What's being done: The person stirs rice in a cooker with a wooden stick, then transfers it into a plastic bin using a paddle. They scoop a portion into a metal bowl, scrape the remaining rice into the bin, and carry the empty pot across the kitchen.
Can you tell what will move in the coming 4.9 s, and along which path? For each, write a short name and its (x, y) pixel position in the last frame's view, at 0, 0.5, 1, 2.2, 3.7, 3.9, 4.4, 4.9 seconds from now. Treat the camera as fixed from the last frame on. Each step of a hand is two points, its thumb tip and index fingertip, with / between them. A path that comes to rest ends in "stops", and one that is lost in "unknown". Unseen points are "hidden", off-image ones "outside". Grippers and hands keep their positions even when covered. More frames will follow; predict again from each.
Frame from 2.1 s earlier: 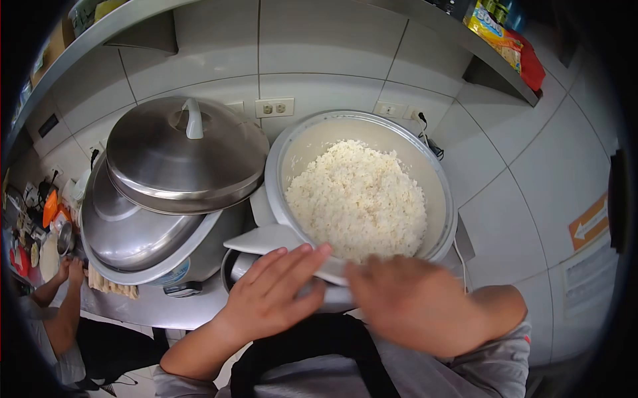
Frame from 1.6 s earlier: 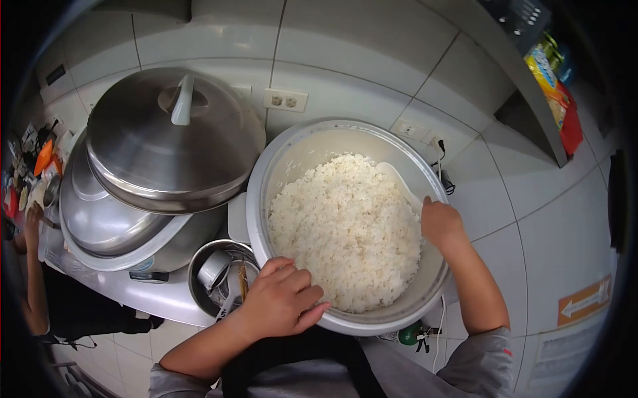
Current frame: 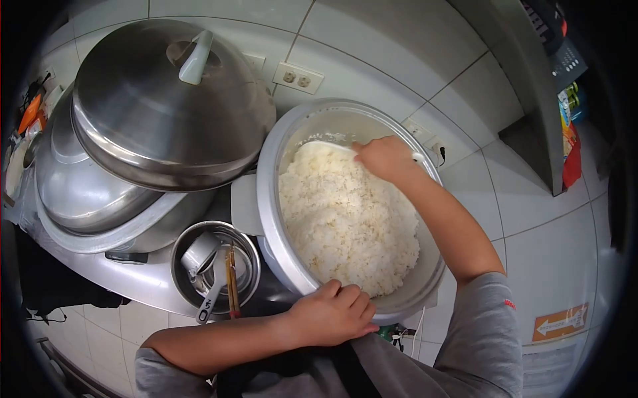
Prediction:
white plastic rice paddle: (351, 151) (447, 189) (363, 142) (343, 187) (371, 212) (357, 189) (379, 215) (384, 178)
large metal inner pot of rice: (351, 211) (358, 216) (344, 192) (353, 197) (367, 201) (361, 195) (357, 194) (356, 200)
left hand: (372, 327)/(358, 308) (312, 309)/(317, 264) (315, 276)/(314, 223) (300, 248)/(296, 207) (333, 299)/(326, 261) (325, 294)/(315, 257) (306, 288)/(304, 257) (337, 309)/(333, 279)
right hand: (366, 153)/(366, 149) (457, 194)/(456, 187) (372, 147)/(375, 144) (350, 190)/(351, 191) (399, 243)/(396, 220) (380, 211)/(379, 187) (403, 243)/(403, 229) (409, 195)/(409, 199)

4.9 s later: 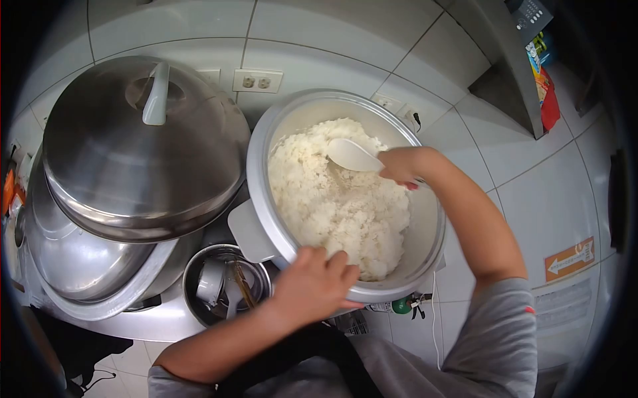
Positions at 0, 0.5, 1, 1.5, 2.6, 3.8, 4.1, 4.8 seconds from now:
white plastic rice paddle: (367, 161) (357, 178) (397, 209) (397, 213) (380, 206) (381, 170) (358, 191) (355, 164)
large metal inner pot of rice: (346, 195) (341, 190) (356, 196) (348, 191) (346, 195) (344, 199) (346, 204) (358, 202)
left hand: (354, 301)/(343, 275) (357, 295)/(339, 260) (324, 283)/(320, 247) (317, 282)/(323, 251) (340, 286)/(336, 275) (389, 300)/(384, 273) (344, 285)/(327, 238) (314, 281)/(319, 241)
right hand: (395, 172)/(396, 175) (386, 200)/(382, 181) (429, 226)/(422, 208) (455, 245)/(440, 217) (413, 232)/(404, 213) (410, 179)/(415, 173) (393, 215)/(387, 203) (383, 194)/(380, 186)

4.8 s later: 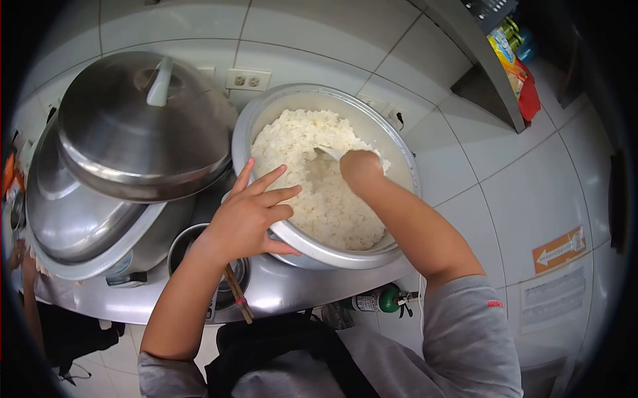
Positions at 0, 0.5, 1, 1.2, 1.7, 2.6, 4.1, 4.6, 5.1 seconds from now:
white plastic rice paddle: (333, 153) (340, 178) (349, 152) (356, 190) (356, 190) (341, 161) (349, 185) (350, 187) (353, 179)
large metal inner pot of rice: (327, 175) (312, 172) (320, 168) (322, 166) (319, 165) (322, 174) (308, 167) (312, 167) (314, 166)
left hand: (287, 250)/(291, 211) (300, 256)/(296, 229) (355, 266)/(351, 238) (311, 248)/(303, 207) (316, 249)/(305, 207) (373, 269)/(361, 249) (317, 254)/(303, 229) (320, 249)/(306, 227) (325, 251)/(316, 227)
right hand: (360, 181)/(357, 174) (389, 203)/(382, 196) (370, 163)/(373, 160) (391, 204)/(390, 200) (393, 204)/(389, 204) (369, 191)/(366, 183) (385, 212)/(386, 213) (380, 201)/(383, 205) (387, 194)/(387, 195)

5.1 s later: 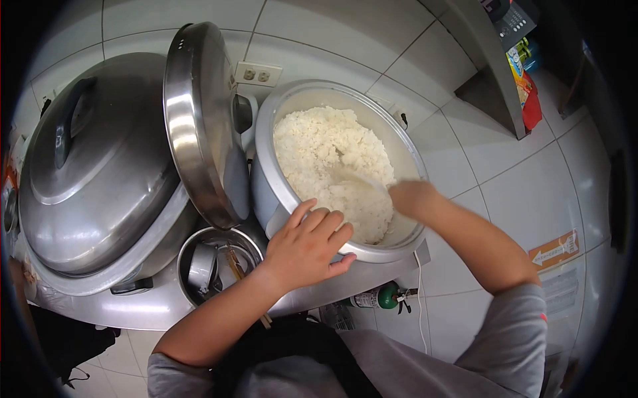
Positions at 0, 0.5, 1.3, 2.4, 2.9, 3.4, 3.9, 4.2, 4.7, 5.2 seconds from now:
white plastic rice paddle: (367, 181) (369, 158) (427, 171) (336, 137) (337, 147) (347, 154) (345, 168) (335, 143) (342, 145) (357, 162)
large metal inner pot of rice: (342, 170) (343, 167) (369, 171) (354, 171) (343, 167) (336, 164) stops
left hand: (352, 254)/(344, 232) (355, 258)/(353, 234) (323, 240)/(326, 195) (363, 249)/(352, 232) (360, 247)/(350, 233) (358, 247)/(345, 230) (358, 247)/(343, 231) (358, 250)/(343, 231) (359, 253)/(344, 232) (364, 249)/(350, 228)
right hand: (400, 197)/(399, 197) (386, 169)/(390, 169) (448, 204)/(448, 198) (365, 156)/(362, 149) (363, 160)/(361, 158) (376, 164)/(373, 164) (378, 182)/(374, 178) (356, 156)/(356, 157) (364, 163)/(365, 162) (378, 180)/(379, 179)

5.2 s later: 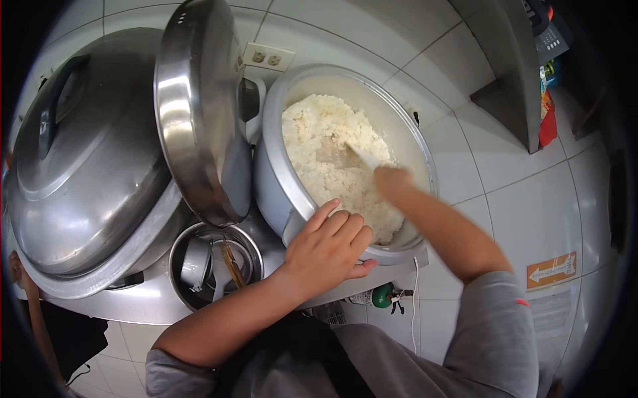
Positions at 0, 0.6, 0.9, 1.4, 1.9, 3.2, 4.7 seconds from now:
white plastic rice paddle: (366, 159) (374, 151) (400, 161) (349, 138) (357, 144) (337, 111) (424, 122)
large metal inner pot of rice: (350, 163) (350, 163) (362, 168) (355, 165) (348, 161) (380, 166) (368, 168)
left hand: (373, 260)/(360, 237) (346, 250)/(343, 220) (385, 266)/(381, 241) (371, 266)/(362, 240) (373, 266)/(366, 249) (366, 247)/(353, 231) (317, 194)/(298, 197)
right hand: (387, 180)/(388, 179) (395, 165)/(400, 164) (425, 185)/(426, 176) (369, 155)/(369, 152) (380, 163)/(379, 159) (354, 114)/(357, 111) (429, 136)/(421, 130)

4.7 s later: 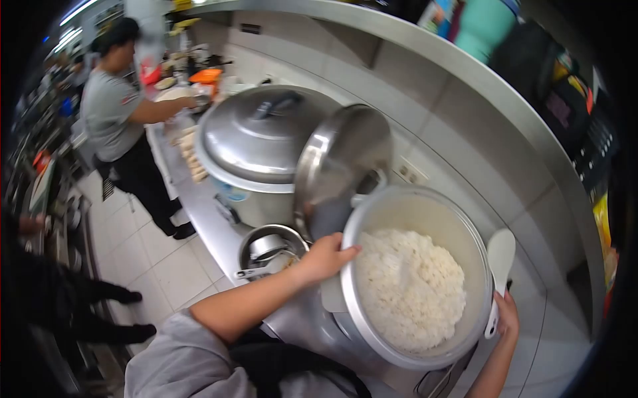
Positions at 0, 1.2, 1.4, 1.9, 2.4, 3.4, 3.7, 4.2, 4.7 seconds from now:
white plastic rice paddle: (498, 277) (516, 353) outside (28, 187) hidden (66, 294) (77, 312) (85, 305) (89, 307)
large metal inner pot of rice: (417, 277) (286, 299) (142, 282) (53, 240) hidden hidden hidden hidden hidden
gray plastic bin: hidden (71, 339) (71, 339) (71, 339) (71, 339) (71, 339) (71, 339) (83, 339) (91, 343)
left hand: (358, 246)/(350, 247) (174, 176)/(224, 200) (65, 194)/(92, 201) unknown
right hand: (495, 291)/(493, 285) outside/(506, 361) outside (36, 208)/(41, 211) unknown

